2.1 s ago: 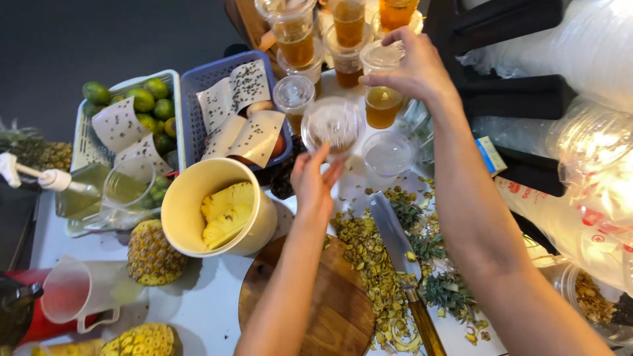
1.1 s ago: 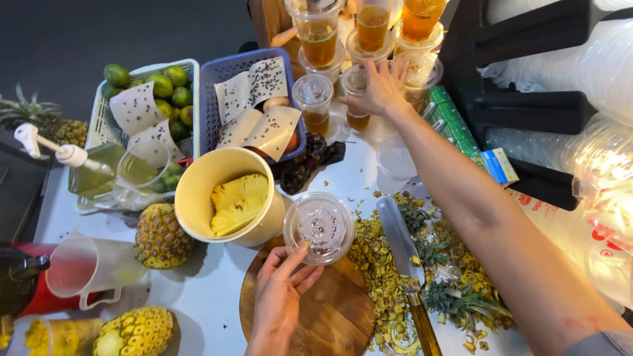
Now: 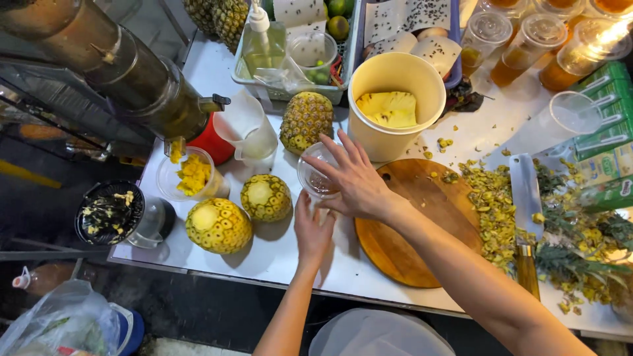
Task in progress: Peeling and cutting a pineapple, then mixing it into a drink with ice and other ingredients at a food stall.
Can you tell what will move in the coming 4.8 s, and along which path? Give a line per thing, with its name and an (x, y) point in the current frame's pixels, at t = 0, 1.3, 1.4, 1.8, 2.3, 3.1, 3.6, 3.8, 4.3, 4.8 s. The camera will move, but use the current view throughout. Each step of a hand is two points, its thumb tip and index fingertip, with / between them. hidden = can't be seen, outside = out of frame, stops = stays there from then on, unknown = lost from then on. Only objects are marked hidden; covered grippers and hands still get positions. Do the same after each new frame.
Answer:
clear plastic cup with a little tea: (324, 176) (336, 194) (332, 183) stops
clear plastic cup lid: (323, 169) (435, 191) (444, 177) stops
left hand: (333, 213)/(305, 190) (338, 230)/(318, 204) (333, 239)/(318, 225) (329, 204)/(325, 198) (313, 202)/(315, 189) (307, 191)/(312, 179) (300, 186)/(305, 176) (296, 184)/(303, 173) (357, 170)/(383, 162) (379, 220)/(386, 214)
right hand: (317, 207)/(306, 158) (462, 194)/(441, 196) (487, 184)/(506, 172) (324, 64)/(322, 60) (312, 80)/(316, 77) (330, 90)/(332, 91) (324, 84)/(330, 77) (322, 72)/(333, 65) (379, 195)/(369, 167) (399, 221)/(404, 210)

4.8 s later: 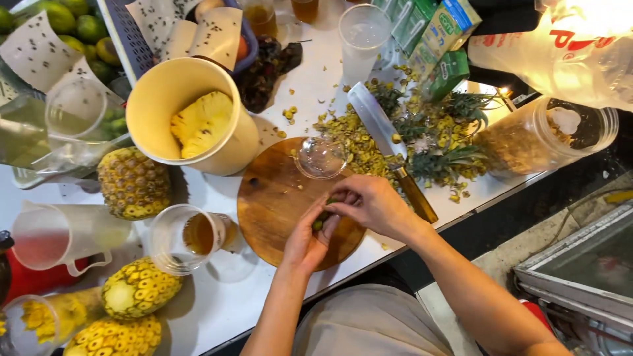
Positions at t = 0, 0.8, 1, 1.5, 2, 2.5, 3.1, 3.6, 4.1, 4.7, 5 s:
large knife with wooden handle: (390, 150) (407, 177) (392, 206) (400, 218) (410, 221) (401, 209) (432, 191) (454, 184) (364, 217) (368, 203) (378, 204)
left hand: (319, 205)/(325, 193) (324, 185)/(325, 172) (326, 184)/(326, 169) (321, 183)/(321, 173) (321, 184)/(321, 172) (333, 199)/(334, 185) (311, 198)/(309, 190) (376, 177)/(383, 163) (309, 171)/(312, 159) (308, 170)/(310, 157) (313, 173)/(314, 160)
right hand: (332, 208)/(334, 192) (391, 221)/(400, 187) (383, 246)/(385, 214) (385, 261)/(381, 229) (386, 262)/(383, 228) (380, 245)/(377, 217) (413, 225)/(417, 199) (444, 229)/(460, 198) (365, 242)/(365, 211) stops

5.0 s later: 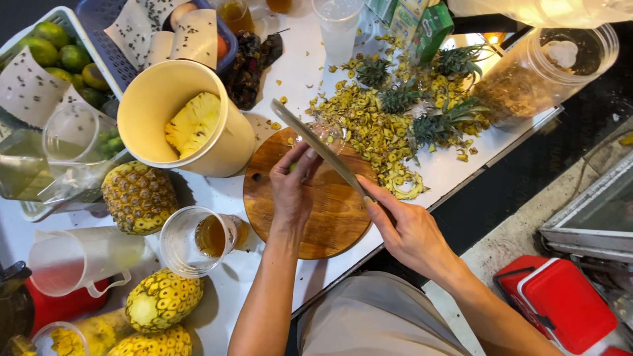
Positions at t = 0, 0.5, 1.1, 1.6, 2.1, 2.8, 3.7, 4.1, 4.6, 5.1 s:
small light green calamansi: hidden (300, 200) (324, 151) (324, 144) (323, 144) hidden (343, 158) (315, 153) (252, 187) (251, 188)
small green calamansi: hidden (321, 192) (331, 201) stops
large knife with wooden handle: (333, 161) (375, 156) (363, 159) (361, 159) (362, 159) (351, 170) (350, 154) (382, 110) (405, 136) (405, 136)
left hand: (311, 154)/(310, 140) (323, 198)/(319, 187) (316, 153)/(322, 142) (315, 147)/(322, 131) (314, 149)/(317, 132) (320, 150)/(320, 135) (335, 163)/(336, 149) (314, 161)/(314, 146) (228, 206)/(244, 188) (91, 127)/(90, 125)
right hand: (372, 212)/(364, 181) (393, 188)/(390, 168) (387, 205)/(383, 180) (391, 211)/(385, 183) (390, 213)/(387, 183) (387, 218)/(382, 187) (383, 202)/(376, 170) (378, 152)/(378, 140) (256, 194)/(246, 172) (253, 200)/(249, 174)

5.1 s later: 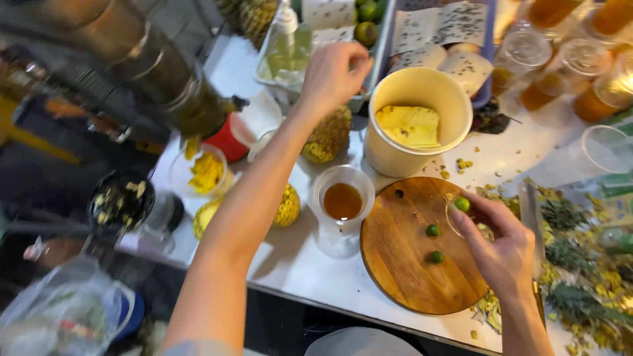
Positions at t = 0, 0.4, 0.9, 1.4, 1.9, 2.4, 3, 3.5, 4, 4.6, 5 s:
small light green calamansi: (462, 204) (480, 233) (472, 232) (461, 222) (346, 184) (280, 187) hidden hidden hidden hidden hidden
small green calamansi: (432, 230) (432, 230) (432, 230) (432, 230) (432, 230) (432, 230) (432, 230) (432, 230) (432, 230) (397, 210) (327, 183)
small red-handled strainer: hidden hidden hidden (334, 36) (290, 165) (291, 187) (289, 188) (290, 192) (283, 188) (265, 194) (274, 197)
left hand: (372, 62)/(366, 59) (352, 73)/(356, 61) (339, 87)/(335, 82) (330, 16)/(327, 22) (260, 195)/(258, 178) (280, 207)/(287, 222) (277, 210)/(285, 215) (278, 207)/(284, 224) (270, 208)/(277, 225) (251, 213)/(254, 235) (259, 215)/(264, 233)
right hand: (457, 213)/(467, 192) (476, 241)/(488, 226) (468, 241)/(477, 224) (459, 233)/(466, 214) (349, 193)/(351, 173) (282, 195)/(278, 182) (286, 184)/(297, 178) (289, 184)/(306, 182) (302, 198)/(321, 202) (363, 231)/(371, 220) (295, 200)/(295, 190)

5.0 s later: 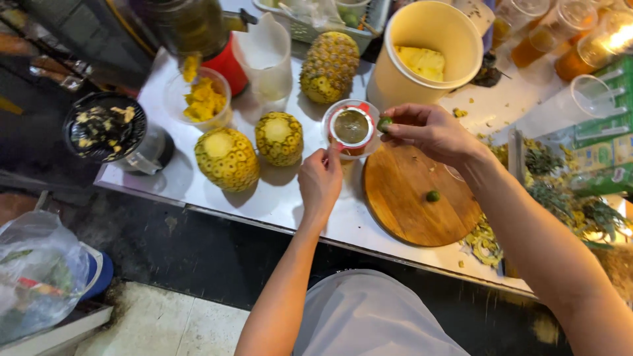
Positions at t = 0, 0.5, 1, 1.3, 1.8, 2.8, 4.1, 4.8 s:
small green calamansi: (384, 124) (359, 118) (360, 115) hidden hidden hidden hidden hidden
small green calamansi: (432, 196) (432, 196) (432, 196) (432, 196) (432, 196) (364, 122) hidden hidden
right hand: (393, 122)/(383, 117) (355, 129)/(364, 121) (359, 125)/(365, 116) (362, 112)/(377, 118) (380, 126)/(396, 132) (366, 132)/(365, 117) (363, 113)/(375, 119) (380, 142)/(383, 153)

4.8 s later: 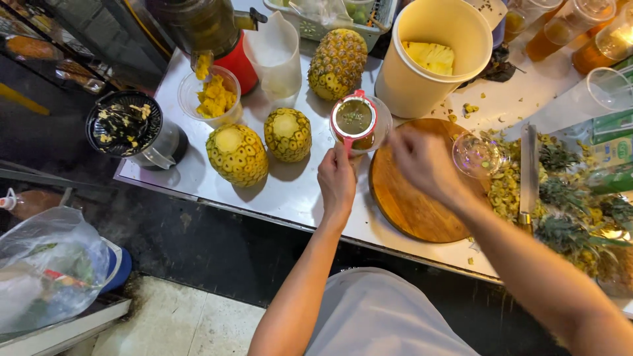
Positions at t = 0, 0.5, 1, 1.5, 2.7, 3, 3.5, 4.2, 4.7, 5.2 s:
clear plastic cup with a little tea: (359, 132) (351, 139) (317, 169) (250, 226) outside outside outside outside outside outside
small red-handled strainer: (353, 118) (359, 123) (329, 111) (248, 92) hidden hidden hidden hidden hidden hidden
left hand: (341, 143)/(351, 163) (350, 155)/(328, 134) (306, 180)/(292, 140) (248, 233)/(257, 187) outside outside outside outside outside outside
right hand: (391, 136)/(394, 147) (390, 161)/(380, 169) (398, 144)/(384, 156) (293, 119)/(286, 99) outside outside outside outside outside outside

